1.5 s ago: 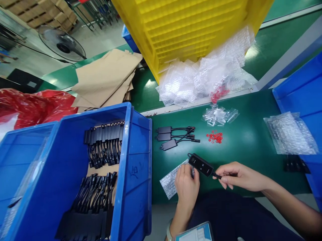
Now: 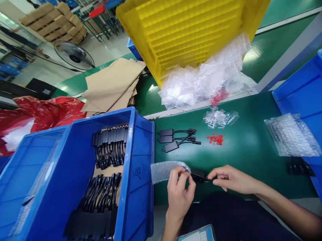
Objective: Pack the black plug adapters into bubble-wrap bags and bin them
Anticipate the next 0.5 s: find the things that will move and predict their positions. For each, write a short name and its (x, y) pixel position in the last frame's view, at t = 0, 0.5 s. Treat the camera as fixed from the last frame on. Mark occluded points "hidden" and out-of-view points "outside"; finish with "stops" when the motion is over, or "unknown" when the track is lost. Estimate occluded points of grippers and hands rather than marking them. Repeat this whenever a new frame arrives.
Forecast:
black plug adapter with cable: (198, 177) (192, 175)
clear bubble-wrap bag: (167, 171) (160, 171)

